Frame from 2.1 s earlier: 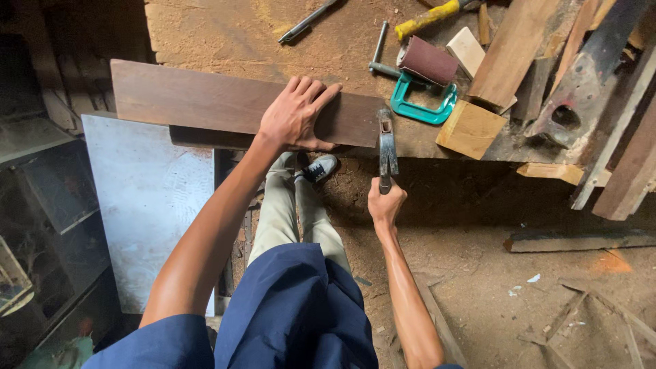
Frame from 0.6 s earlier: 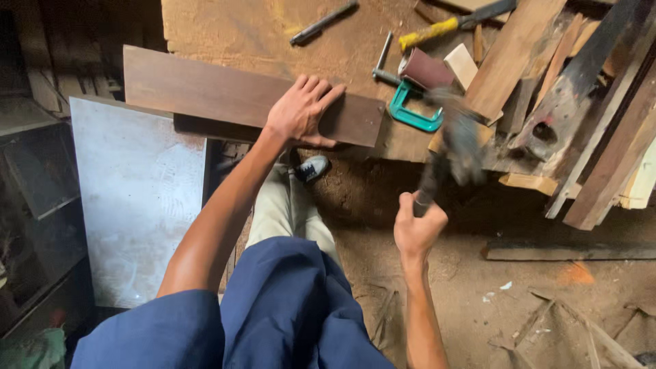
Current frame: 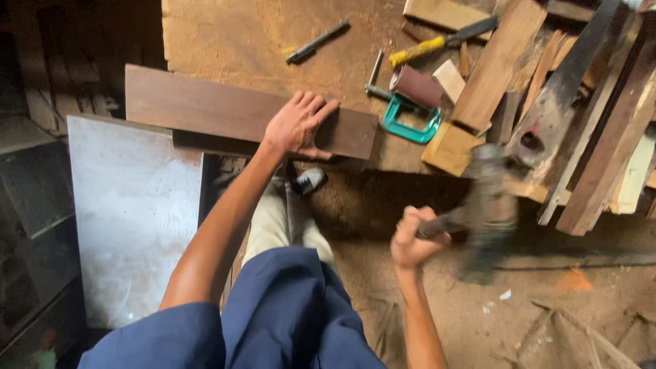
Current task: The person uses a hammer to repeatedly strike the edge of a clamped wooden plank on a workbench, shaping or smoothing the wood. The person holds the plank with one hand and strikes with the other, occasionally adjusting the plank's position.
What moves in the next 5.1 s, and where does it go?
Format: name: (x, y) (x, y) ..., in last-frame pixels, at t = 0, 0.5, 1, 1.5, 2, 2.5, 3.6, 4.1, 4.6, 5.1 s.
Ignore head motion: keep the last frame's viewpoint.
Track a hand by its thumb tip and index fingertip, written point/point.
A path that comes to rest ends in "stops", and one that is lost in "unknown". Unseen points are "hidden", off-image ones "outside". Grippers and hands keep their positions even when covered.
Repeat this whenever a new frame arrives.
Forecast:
claw hammer: (466, 217) (481, 227) (433, 239) (379, 202) (380, 177) (372, 168) (408, 163) (408, 162) (407, 156) (385, 181)
right hand: (412, 204)/(405, 218) (415, 214)/(409, 229) (393, 208)/(387, 220) (382, 197)/(386, 210) (389, 182)/(392, 190) (398, 177)/(398, 185) (433, 156)/(459, 162) (438, 148)/(464, 155) (448, 136)/(463, 148) (419, 177)/(421, 183)

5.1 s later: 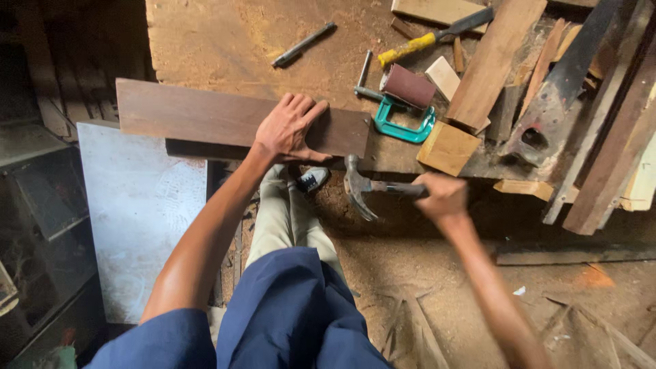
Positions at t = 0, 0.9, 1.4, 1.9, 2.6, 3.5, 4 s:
claw hammer: (381, 187) (446, 195) (420, 217) (391, 214) (406, 171) (417, 150) (441, 158)
right hand: (415, 180)/(418, 187) (383, 197)/(383, 214) (377, 203)/(376, 214) (371, 199)/(367, 216) (377, 181)/(374, 192) (384, 172)/(380, 187) (397, 183)/(394, 197)

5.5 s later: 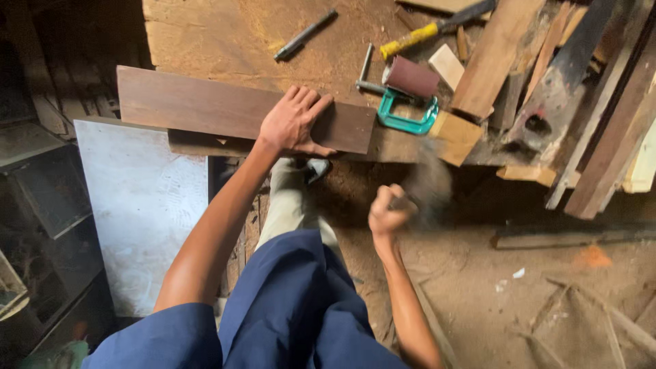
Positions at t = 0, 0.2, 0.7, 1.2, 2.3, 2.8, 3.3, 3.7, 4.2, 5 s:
claw hammer: (418, 195) (388, 156) (396, 175) (373, 172) (389, 179) (380, 166) (381, 161) (385, 159) (395, 147) (394, 147)
long wooden plank with brown and grey faces: (245, 110) (245, 109) (245, 108) (244, 109) (238, 103) (234, 100) (235, 96) (233, 95) (232, 93) (229, 90)
left hand: (328, 159)/(325, 94) (329, 159)/(330, 96) (324, 155)/(336, 92) (328, 158)/(338, 96) (310, 161)/(336, 114) (337, 144)/(318, 116) (338, 145)/(318, 118) (338, 143)/(316, 118) stops
right hand: (383, 186)/(382, 204) (378, 183)/(379, 197) (380, 209)/(380, 223) (362, 198)/(363, 212) (373, 210)/(376, 229) (372, 200)/(378, 218) (391, 190)/(400, 198) (397, 188)/(407, 199) (403, 184)/(410, 194) (397, 185)/(402, 197)

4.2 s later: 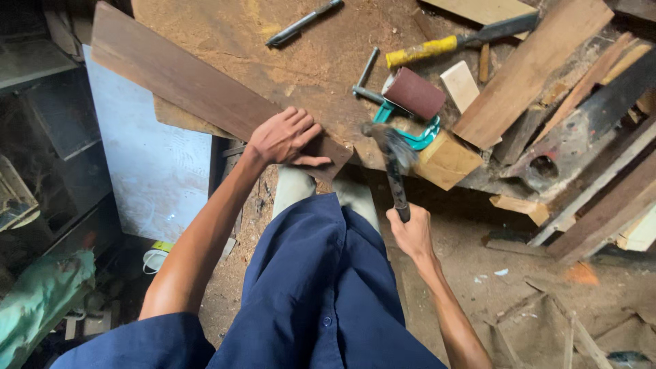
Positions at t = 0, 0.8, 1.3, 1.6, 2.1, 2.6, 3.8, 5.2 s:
claw hammer: (394, 169) (392, 167) (393, 162) (379, 176) (388, 179) (367, 194) (388, 213) (381, 206)
long wooden plank with brown and grey faces: (218, 98) (215, 93) (214, 85) (215, 93) (218, 59) (244, 42) (249, 103) (245, 55)
left hand: (328, 163)/(310, 131) (324, 163)/(307, 130) (324, 157)/(303, 127) (322, 147)/(295, 117) (323, 66)/(294, 68) (365, 34)/(327, 37) (319, 147)/(338, 81) (297, 130)/(323, 68)
right hand: (391, 211)/(397, 221) (385, 210)/(389, 222) (384, 206)/(387, 219) (380, 215)/(384, 227) (369, 219)/(368, 231) (342, 233)/(342, 248) (357, 243)/(351, 257) (356, 238)/(352, 248)

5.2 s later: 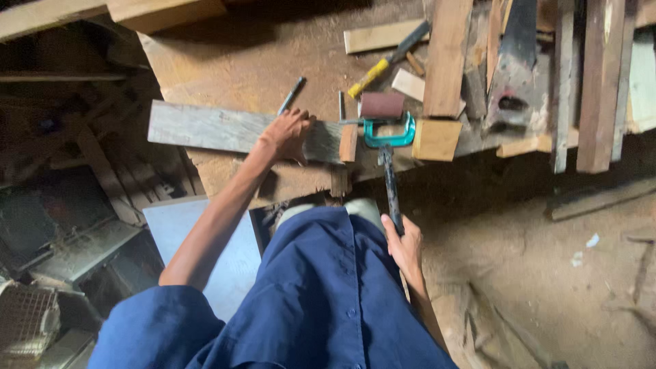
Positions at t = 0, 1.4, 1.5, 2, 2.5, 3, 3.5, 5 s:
claw hammer: (390, 182) (391, 184) (390, 185) (384, 185) (380, 182) (375, 164) (360, 173) (329, 180)
long wooden plank with brown and grey faces: (252, 132) (255, 115) (255, 115) (258, 116) (255, 119) (254, 131) (255, 128) (261, 141)
small brown wooden block: (339, 181) (327, 161) (313, 162) (284, 184) stops
black marker pen: (292, 95) (292, 95) (292, 95) (292, 95) (292, 95) (292, 95) (295, 80) (320, 72)
left hand: (305, 168)/(305, 120) (326, 182)/(313, 150) (316, 182)/(304, 143) (317, 148)/(302, 106) (316, 145)/(320, 102) (317, 149)/(326, 130) (293, 94)/(286, 84) (237, 109)/(222, 102)
right hand: (384, 217)/(386, 229) (382, 221)/(385, 234) (381, 221)/(385, 233) (383, 220)/(387, 227) (384, 226)/(392, 224) (381, 208)/(392, 199) (377, 213)/(386, 201) (366, 209)/(357, 187)

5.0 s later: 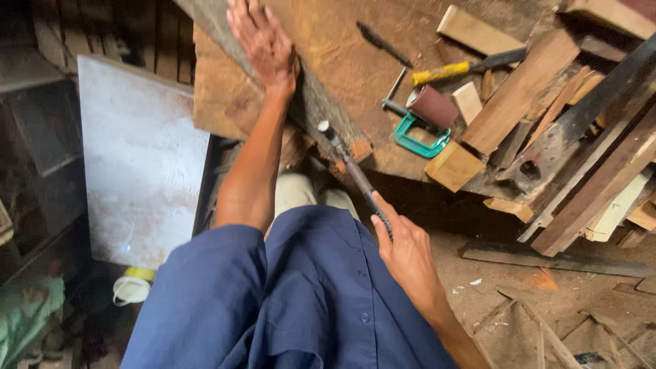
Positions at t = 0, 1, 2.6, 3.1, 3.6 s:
claw hammer: (352, 167) (365, 170) (401, 192) (373, 166) (390, 115)
long wooden plank with brown and grey faces: (275, 70) (282, 70) (298, 77) stops
left hand: (267, 14)/outside (271, 14)/outside (280, 21)/outside (290, 24)/(288, 27) (290, 27)/(273, 1)
right hand: (377, 217)/(378, 189) (376, 199)/(384, 205) (401, 231)/(406, 232) (379, 213)/(396, 224) (396, 175)/(415, 182)

